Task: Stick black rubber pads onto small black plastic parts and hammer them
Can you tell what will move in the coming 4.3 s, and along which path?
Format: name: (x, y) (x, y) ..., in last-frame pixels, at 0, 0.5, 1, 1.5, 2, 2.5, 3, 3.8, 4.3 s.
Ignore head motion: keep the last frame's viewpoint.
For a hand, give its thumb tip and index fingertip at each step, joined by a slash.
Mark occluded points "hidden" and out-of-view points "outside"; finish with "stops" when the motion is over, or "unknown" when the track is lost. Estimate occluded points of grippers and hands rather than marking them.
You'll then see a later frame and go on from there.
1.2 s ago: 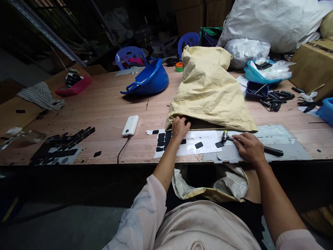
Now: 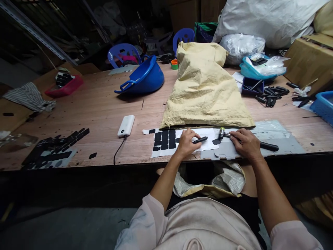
small hammer with black grip: (241, 140) (242, 140) (225, 148) (234, 147) (240, 142) stops
black plastic part: (200, 140) (205, 143) (203, 143) (205, 143) (205, 143) (214, 169) hidden hidden hidden
left hand: (198, 142)/(199, 138) (205, 146)/(205, 143) (206, 146)/(206, 142) (205, 146)/(206, 142) (205, 146)/(205, 142) (211, 170)/(211, 165) (175, 129)/(177, 128) (182, 122)/(181, 124) (196, 126)/(197, 130)
right hand: (231, 135)/(229, 133) (231, 136)/(228, 133) (218, 148)/(209, 141) (225, 145)/(217, 138) (229, 136)/(226, 134) stops

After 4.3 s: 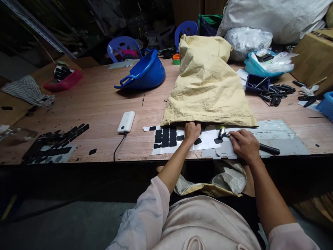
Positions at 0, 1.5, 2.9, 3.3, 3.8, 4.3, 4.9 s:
small hammer with black grip: (241, 140) (243, 140) (244, 149) (254, 146) stops
black plastic part: hidden (208, 144) (210, 143) (211, 143) (214, 166) hidden hidden
black plastic part: hidden (195, 130) (195, 130) (195, 130) (195, 130) (195, 129) (208, 144)
left hand: (198, 124)/(199, 129) (205, 147)/(206, 141) (210, 147)/(210, 143) (210, 144)/(210, 143) (215, 168)/(214, 165) (196, 132)/(194, 134) (207, 147)/(207, 144)
right hand: (231, 136)/(229, 134) (234, 135)/(231, 133) (233, 143)/(229, 136) (244, 138)/(243, 134) stops

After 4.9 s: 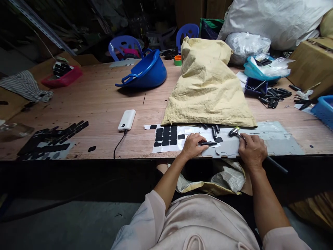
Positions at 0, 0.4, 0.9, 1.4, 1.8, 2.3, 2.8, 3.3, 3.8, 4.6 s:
small hammer with black grip: (252, 146) (244, 151) (226, 156) (238, 152) (258, 147) (257, 148) (256, 149) (256, 148) (253, 146) (225, 151)
black plastic part: (208, 143) (208, 143) (206, 142) (207, 143) (209, 143) (210, 152) hidden hidden hidden hidden
black plastic part: (214, 132) (214, 132) (214, 132) (214, 132) (214, 132) (214, 132) (214, 132) (209, 136) (207, 140) (206, 140)
left hand: (207, 146)/(206, 143) (208, 146)/(207, 142) (208, 146)/(208, 141) (207, 146)/(207, 142) (204, 146)/(207, 142) (208, 155)/(208, 151) (214, 150)/(209, 149) (206, 140)/(205, 139) (206, 144)/(206, 140) (206, 143)/(206, 140)
right hand: (241, 139)/(241, 135) (233, 144)/(230, 136) (218, 150)/(212, 142) (228, 144)/(226, 136) (248, 138)/(247, 133) (247, 138)/(246, 133) (246, 140)/(246, 132) (246, 138)/(246, 133) (245, 138)/(244, 131) (217, 145)/(214, 137)

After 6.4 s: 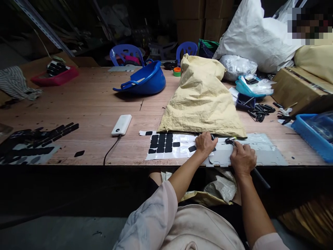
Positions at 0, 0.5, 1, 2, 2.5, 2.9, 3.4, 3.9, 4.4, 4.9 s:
small hammer with black grip: (245, 157) (244, 157) (223, 159) (236, 156) (241, 153) (241, 153) (241, 153) (240, 154) (241, 153) (222, 161)
black plastic part: (212, 138) (203, 149) (199, 150) (200, 150) (201, 150) hidden hidden hidden hidden hidden
black plastic part: hidden hidden hidden hidden hidden hidden hidden (189, 136) (202, 148) (200, 149)
left hand: (216, 138)/(211, 138) (198, 152)/(199, 149) (199, 152)/(200, 150) (199, 152)/(200, 149) (199, 154)/(200, 150) (202, 178)/(203, 171) (196, 131)/(192, 134) (189, 140)/(188, 139) (200, 152)/(201, 148) (199, 152)/(201, 150)
right hand: (235, 147)/(235, 143) (236, 147)/(235, 142) (215, 152)/(211, 146) (226, 146)/(224, 140) (231, 145)/(230, 141) (230, 145)/(230, 141) (230, 145)/(229, 141) (230, 145)/(229, 141) (231, 145)/(229, 142) (212, 153)/(208, 146)

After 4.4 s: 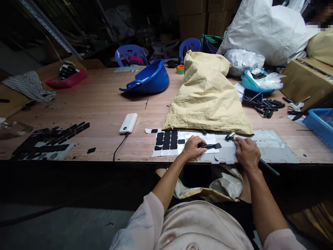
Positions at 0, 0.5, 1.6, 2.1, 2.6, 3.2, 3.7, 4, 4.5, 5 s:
small hammer with black grip: (248, 151) (228, 158) (248, 149) (246, 149) (246, 149) (246, 150) (247, 149) (239, 153) (228, 158) (240, 152)
black plastic part: (208, 146) (206, 146) (207, 147) (209, 163) hidden hidden hidden hidden hidden hidden
black plastic part: (204, 132) (204, 132) (204, 132) (204, 132) (203, 133) (200, 138) (207, 145) stops
left hand: (205, 149)/(206, 146) (204, 149)/(206, 147) (203, 150)/(205, 146) (207, 167)/(207, 162) (207, 135)/(201, 135) (197, 143)/(197, 141) (205, 148)/(205, 145) stops
right hand: (237, 142)/(235, 139) (218, 150)/(213, 143) (235, 141)/(233, 138) (234, 141)/(233, 137) (234, 141)/(233, 138) (234, 141)/(232, 138) (234, 141)/(233, 138) (228, 144)/(224, 139) (217, 149)/(212, 142) (228, 143)/(225, 137)

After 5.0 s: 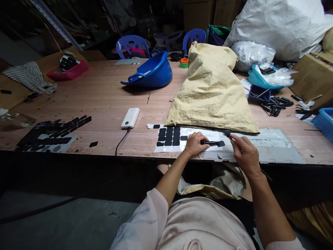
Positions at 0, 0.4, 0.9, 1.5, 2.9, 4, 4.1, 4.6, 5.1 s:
small hammer with black grip: (244, 151) (250, 147) (248, 146) (248, 147) (248, 150) (233, 156) (236, 153) (246, 147) (246, 147)
black plastic part: (210, 143) (210, 143) (212, 160) hidden hidden hidden hidden hidden hidden
left hand: (207, 145)/(208, 143) (207, 147)/(208, 143) (209, 163)/(209, 158) (203, 130)/(203, 127) (207, 146)/(207, 143) (207, 146)/(207, 143) (207, 146)/(207, 143) (206, 147)/(207, 144) (210, 166)/(212, 157)
right hand: (232, 141)/(229, 134) (237, 139)/(234, 136) (236, 139)/(234, 136) (236, 139)/(233, 136) (237, 139)/(233, 134) (223, 149)/(216, 142) (226, 146)/(220, 139) (234, 140)/(232, 137) (234, 140)/(231, 137)

